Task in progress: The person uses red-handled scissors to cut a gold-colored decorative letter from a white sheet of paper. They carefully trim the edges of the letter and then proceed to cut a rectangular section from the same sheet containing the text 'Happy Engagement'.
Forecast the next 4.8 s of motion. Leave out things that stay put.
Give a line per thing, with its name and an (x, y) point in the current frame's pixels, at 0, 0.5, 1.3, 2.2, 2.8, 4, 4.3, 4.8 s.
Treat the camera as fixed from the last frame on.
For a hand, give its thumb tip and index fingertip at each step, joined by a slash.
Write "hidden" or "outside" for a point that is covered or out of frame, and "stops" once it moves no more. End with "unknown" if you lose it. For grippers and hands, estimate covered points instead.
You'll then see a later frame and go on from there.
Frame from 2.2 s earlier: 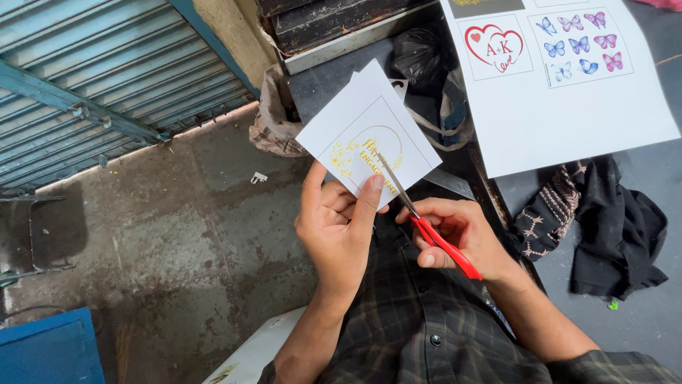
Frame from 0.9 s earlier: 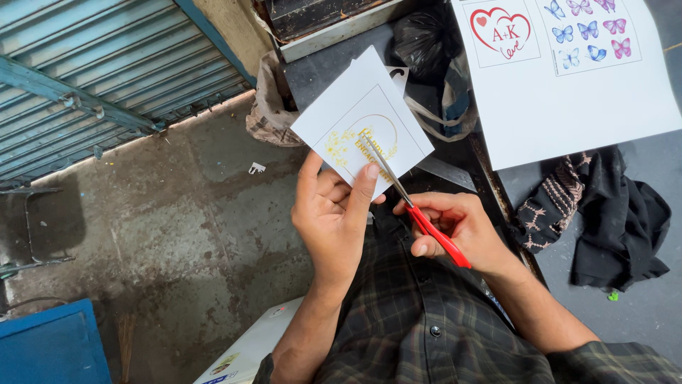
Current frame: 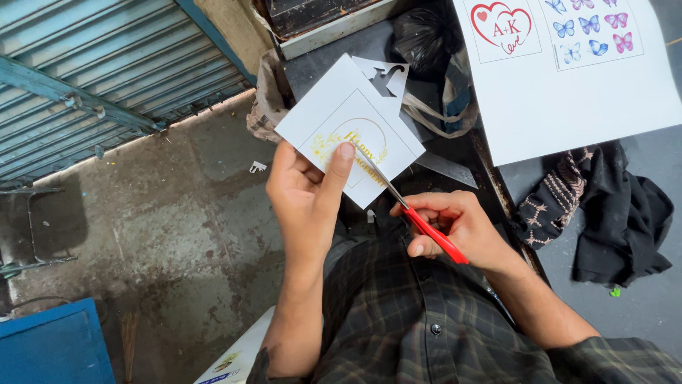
red-handled scissors: (405, 206) (422, 198) (422, 195) (423, 194) (422, 199) (418, 188) (417, 188) (414, 197)
white 'Happy Engagement' card: (351, 132) (368, 151) (369, 167) (369, 163) (371, 168) (375, 164) (374, 164) (364, 170)
left hand: (345, 150)/(324, 125) (364, 169)/(352, 146) (371, 176)/(354, 160) (375, 176)/(358, 151) (372, 176)/(354, 159) (385, 180)/(376, 169) (386, 180)/(373, 166) (373, 183)/(362, 165)
right hand: (411, 252)/(396, 215) (444, 239)/(402, 212) (444, 238)/(401, 210) (438, 235)/(400, 205) (444, 245)/(394, 206) (430, 229)/(393, 208) (427, 229)/(394, 206) (418, 240)/(391, 202)

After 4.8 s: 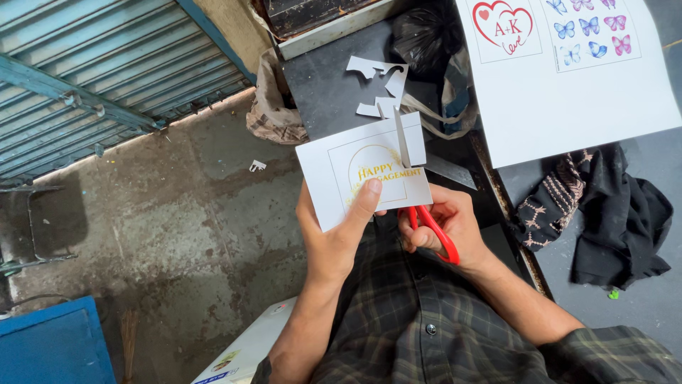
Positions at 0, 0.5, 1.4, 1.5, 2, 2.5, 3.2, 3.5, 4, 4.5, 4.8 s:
red-handled scissors: (413, 197) (419, 191) (408, 203) (407, 202) (408, 197) (410, 202) (407, 212) (412, 204) (410, 202) (411, 198) (415, 196)
white 'Happy Engagement' card: (363, 170) (377, 173) (355, 175) (353, 175) (365, 180) (360, 182) (351, 169) (358, 174) (365, 180) (360, 165) (365, 163)
left hand: (372, 183)/(362, 164) (386, 190)/(374, 173) (360, 188)/(348, 164) (359, 188)/(345, 162) (372, 196)/(364, 182) (368, 196)/(356, 175) (349, 188)/(332, 161) (359, 191)/(345, 168) (370, 190)/(357, 172) (363, 180)/(353, 166) (363, 179)/(360, 163)
right hand: (418, 240)/(391, 202) (438, 231)/(395, 214) (419, 246)/(382, 202) (418, 246)/(382, 202) (435, 239)/(380, 218) (427, 248)/(384, 209) (433, 263)/(391, 221) (439, 253)/(389, 216) (430, 239)/(389, 210) (428, 246)/(388, 209) (429, 242)/(393, 205)

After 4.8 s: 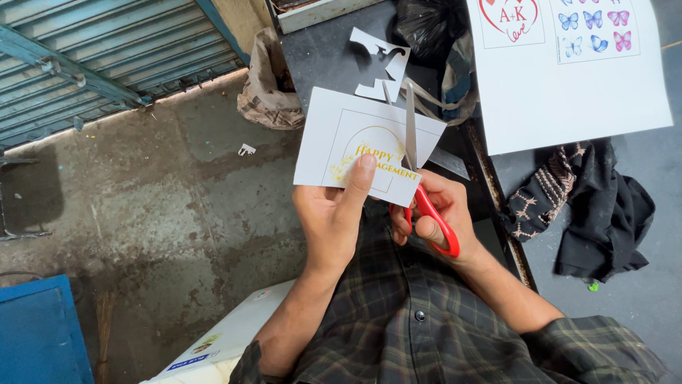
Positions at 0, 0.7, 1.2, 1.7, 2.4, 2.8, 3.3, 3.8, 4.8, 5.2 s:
left hand: (365, 162)/(362, 147) (362, 166)/(358, 151) (381, 168)/(372, 151) (381, 170)/(375, 153) (380, 170)/(375, 152) (375, 175)/(370, 152) (373, 175)/(370, 154) (379, 176)/(378, 159) stops
right hand: (428, 228)/(391, 192) (429, 235)/(390, 201) (425, 228)/(391, 195) (427, 233)/(394, 198) (427, 232)/(392, 201) (424, 239)/(390, 193) (422, 240)/(390, 193) (429, 234)/(388, 196) (416, 231)/(396, 167) (413, 231)/(408, 146)

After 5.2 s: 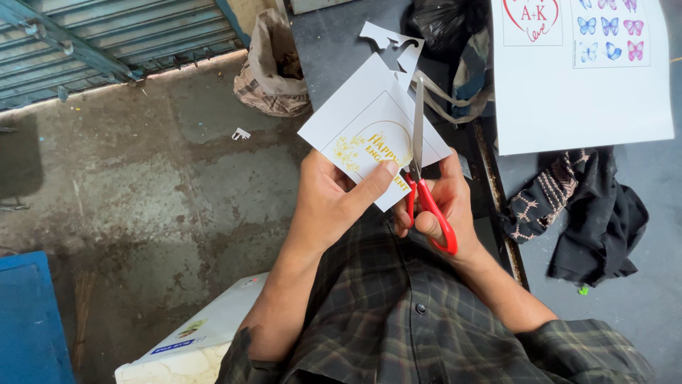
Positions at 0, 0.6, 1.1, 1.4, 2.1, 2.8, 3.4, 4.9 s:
red-handled scissors: (417, 173) (413, 174) (410, 175) (411, 177) (407, 183) (413, 176) stops
white 'Happy Engagement' card: (374, 132) (368, 133) (363, 130) (362, 131) (356, 132) (370, 126) (374, 127) (369, 118)
left hand: (390, 166)/(390, 145) (382, 167)/(381, 140) (376, 171)/(375, 140) (374, 171)/(371, 135) (362, 175)/(361, 129) (364, 135)/(359, 108) (368, 141)/(362, 115) (362, 139)/(334, 91)
right hand: (424, 225)/(419, 140) (418, 229)/(416, 152) (418, 232)/(416, 152) (419, 235)/(418, 153) (413, 237)/(417, 162) (416, 226)/(421, 162) stops

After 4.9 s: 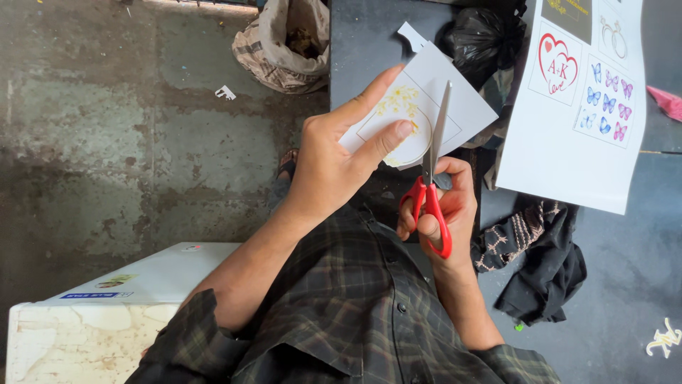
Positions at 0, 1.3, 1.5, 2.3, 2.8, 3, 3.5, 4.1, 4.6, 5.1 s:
red-handled scissors: (428, 177) (423, 180) (420, 181) (422, 181) (414, 184) (412, 184) (411, 184) (434, 185) (432, 185) (434, 178)
white 'Happy Engagement' card: (420, 109) (412, 112) (408, 114) (410, 128) (402, 133) (400, 133) (400, 133) (420, 143) (427, 149) (431, 147)
left hand: (407, 127)/(394, 71) (399, 128)/(406, 61) (399, 129)/(411, 61) (403, 138)/(423, 76) (393, 144)/(417, 82) (384, 146)/(418, 87) (382, 146)/(416, 88) (415, 143)/(435, 100) (420, 142)/(429, 108) (419, 142)/(425, 108)
right hand: (426, 224)/(435, 169) (418, 231)/(431, 176) (417, 232)/(430, 178) (423, 229)/(434, 172) (409, 236)/(425, 174) (408, 235)/(422, 177) (408, 235)/(421, 180) (442, 235)/(426, 157) (441, 234)/(421, 167) (438, 229)/(431, 148)

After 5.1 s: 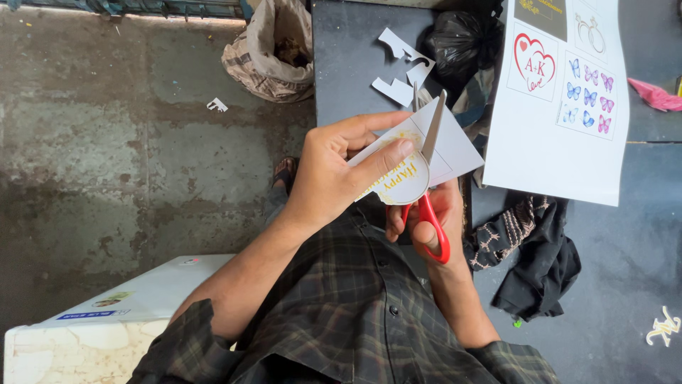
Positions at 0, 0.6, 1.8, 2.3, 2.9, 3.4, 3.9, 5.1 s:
white 'Happy Engagement' card: (417, 154) (418, 154) (399, 162) (410, 160) (407, 167) (421, 165) (415, 165) (426, 165)
left hand: (404, 149)/(409, 115) (413, 153)/(416, 115) (403, 154)/(407, 126) (403, 154)/(416, 129) (402, 158)/(413, 137) (408, 159)/(406, 144) (404, 152)/(398, 144) (401, 155)/(389, 150)
right hand: (427, 234)/(419, 153) (425, 234)/(415, 161) (426, 247)/(425, 144) (432, 218)/(410, 171) (424, 220)/(409, 170) (448, 229)/(416, 156) (439, 239)/(421, 139) (444, 235)/(408, 160)

